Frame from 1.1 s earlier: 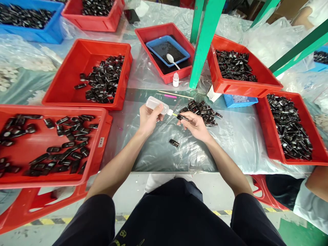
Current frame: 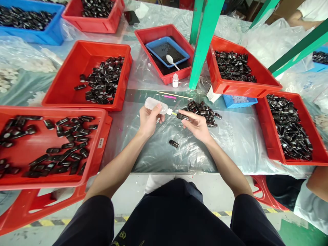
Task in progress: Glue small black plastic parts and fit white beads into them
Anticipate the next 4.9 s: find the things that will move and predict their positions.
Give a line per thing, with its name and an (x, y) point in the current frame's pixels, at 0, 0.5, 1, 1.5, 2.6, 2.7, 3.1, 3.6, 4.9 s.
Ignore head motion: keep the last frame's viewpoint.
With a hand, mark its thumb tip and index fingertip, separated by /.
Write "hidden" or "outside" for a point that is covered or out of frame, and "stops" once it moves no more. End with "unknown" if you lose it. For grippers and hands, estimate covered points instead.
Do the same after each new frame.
clear glue bottle with yellow nozzle: (157, 106) (157, 106) (157, 106) (149, 101) (149, 102) (150, 102) (150, 102) (151, 103) (156, 105)
small black plastic part: (182, 117) (183, 116) (184, 116) (173, 133) (171, 140) stops
small black plastic part: hidden hidden hidden hidden (187, 118) (183, 118) (181, 121) (187, 120) (183, 116)
left hand: (163, 102)/(161, 109) (163, 103)/(162, 108) (163, 103)/(162, 107) (149, 92)/(153, 104) (146, 90)/(153, 104) (146, 90)/(154, 104) (146, 90)/(154, 104) (148, 91)/(154, 105) (159, 99)/(160, 107)
right hand: (180, 121)/(176, 112) (180, 120)/(177, 112) (181, 120)/(178, 112) (173, 135)/(170, 132) (182, 119)/(180, 118) (181, 118)/(181, 117) (180, 118)/(183, 118) (184, 113)/(183, 117) (182, 118)/(182, 115)

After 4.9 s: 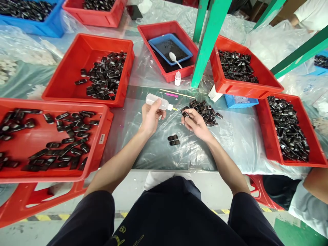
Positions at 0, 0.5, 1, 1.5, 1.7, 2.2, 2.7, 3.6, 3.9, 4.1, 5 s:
left hand: (162, 96)/(163, 105) (164, 100)/(164, 106) (167, 103)/(166, 107) (167, 104)/(166, 106) (167, 104)/(167, 107) (167, 105)/(165, 107) (167, 104)/(166, 105) (167, 105)/(165, 107) (165, 104)/(164, 105) (160, 99)/(159, 103) (160, 101)/(161, 104)
right hand: (184, 117)/(183, 114) (184, 118)/(182, 114) (184, 119)/(181, 115) (184, 119)/(182, 114) (185, 119)/(182, 114) (183, 120)/(180, 115) (184, 120)/(181, 115) (183, 121)/(180, 116) (184, 120)/(181, 115) (179, 122)/(180, 120) (183, 117)/(178, 117)

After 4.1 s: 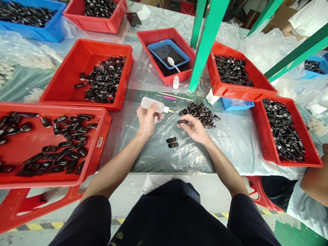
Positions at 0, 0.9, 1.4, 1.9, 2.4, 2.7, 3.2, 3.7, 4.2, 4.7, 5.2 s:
small black plastic part: (183, 122) (179, 120) (182, 117) (183, 118) (183, 118) (183, 118) (186, 119) (180, 122) (171, 135) stops
small black plastic part: hidden hidden hidden hidden hidden hidden hidden hidden hidden (194, 114) (185, 127)
left hand: (158, 102)/(158, 106) (159, 104)/(159, 107) (159, 104)/(159, 107) (160, 105)/(159, 107) (162, 104)/(162, 108) (163, 104)/(163, 110) (151, 96)/(155, 106) stops
right hand: (178, 124)/(178, 123) (181, 119)/(176, 119) (180, 120)/(181, 114) (179, 121)/(183, 116) (180, 121)/(183, 117) (180, 121)/(183, 117) (183, 120)/(182, 118) (177, 126)/(178, 123) (184, 122)/(181, 118) (191, 116)/(189, 116) (181, 126)/(181, 126)

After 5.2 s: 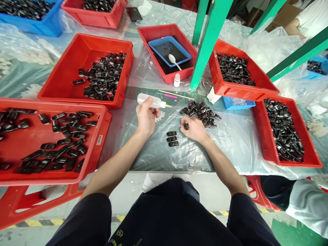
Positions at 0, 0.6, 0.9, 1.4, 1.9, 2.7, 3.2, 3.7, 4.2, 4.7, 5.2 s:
clear glue bottle with yellow nozzle: (151, 101) (156, 104) (158, 104) (161, 107) (162, 107) (160, 105) (161, 105) (160, 105) (159, 105) (155, 103) (153, 102)
small black plastic part: (186, 126) (185, 115) (185, 117) (185, 119) (184, 119) (183, 115) (185, 116) stops
left hand: (152, 94)/(154, 104) (159, 98)/(160, 106) (163, 101)/(162, 106) (167, 104)/(165, 107) (167, 104)/(165, 110) (166, 103)/(164, 108) (165, 102)/(165, 108) (163, 102)/(166, 108) (163, 103)/(165, 106) (156, 96)/(160, 106) (154, 96)/(158, 105)
right hand: (182, 125)/(181, 125) (183, 118)/(182, 111) (182, 119)/(180, 115) (181, 120)/(178, 118) (181, 121)/(177, 121) (185, 117)/(176, 111) (184, 119)/(179, 111) (184, 120)/(179, 111) (184, 121)/(180, 112) stops

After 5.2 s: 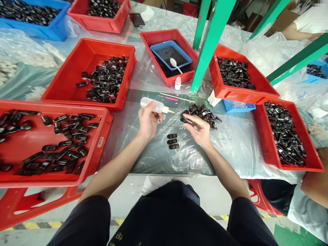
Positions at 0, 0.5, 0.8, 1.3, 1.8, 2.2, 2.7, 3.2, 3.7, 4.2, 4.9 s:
clear glue bottle with yellow nozzle: (154, 105) (152, 105) (153, 105) (152, 105) (153, 106) (154, 105) (155, 106) (155, 106) (156, 106) (158, 108) (161, 110)
small black plastic part: (186, 120) (175, 137) (172, 136) stops
small black plastic part: hidden hidden (191, 116) (193, 119) (192, 116) (187, 118) (193, 117) (190, 125) (191, 124) (187, 119) (186, 120)
left hand: (155, 99)/(159, 108) (152, 97)/(156, 107) (153, 98)/(156, 108) (152, 97)/(156, 107) (153, 98)/(156, 108) (155, 99)/(158, 108) (156, 99)/(159, 108) (156, 100)/(159, 108) (158, 100)/(160, 109) (162, 103)/(162, 110) (166, 108)/(165, 111)
right hand: (183, 124)/(181, 116) (170, 140)/(169, 135) (192, 119)/(186, 114) (188, 118)/(187, 115) (188, 117)/(192, 115) (184, 120)/(184, 118) (187, 116)/(191, 116) (185, 123)/(188, 130) (184, 123)/(187, 122) (185, 120)/(183, 118) (184, 122)/(182, 119)

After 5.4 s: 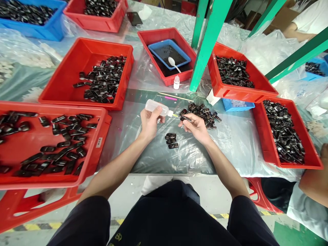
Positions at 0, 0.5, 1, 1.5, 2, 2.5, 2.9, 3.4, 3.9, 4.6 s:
right hand: (183, 121)/(181, 118) (182, 122)/(177, 122) (183, 122)/(176, 124) (184, 123)/(176, 124) (183, 123)/(175, 124) (182, 123)/(175, 124) (184, 120)/(175, 122) (181, 124)/(177, 115) stops

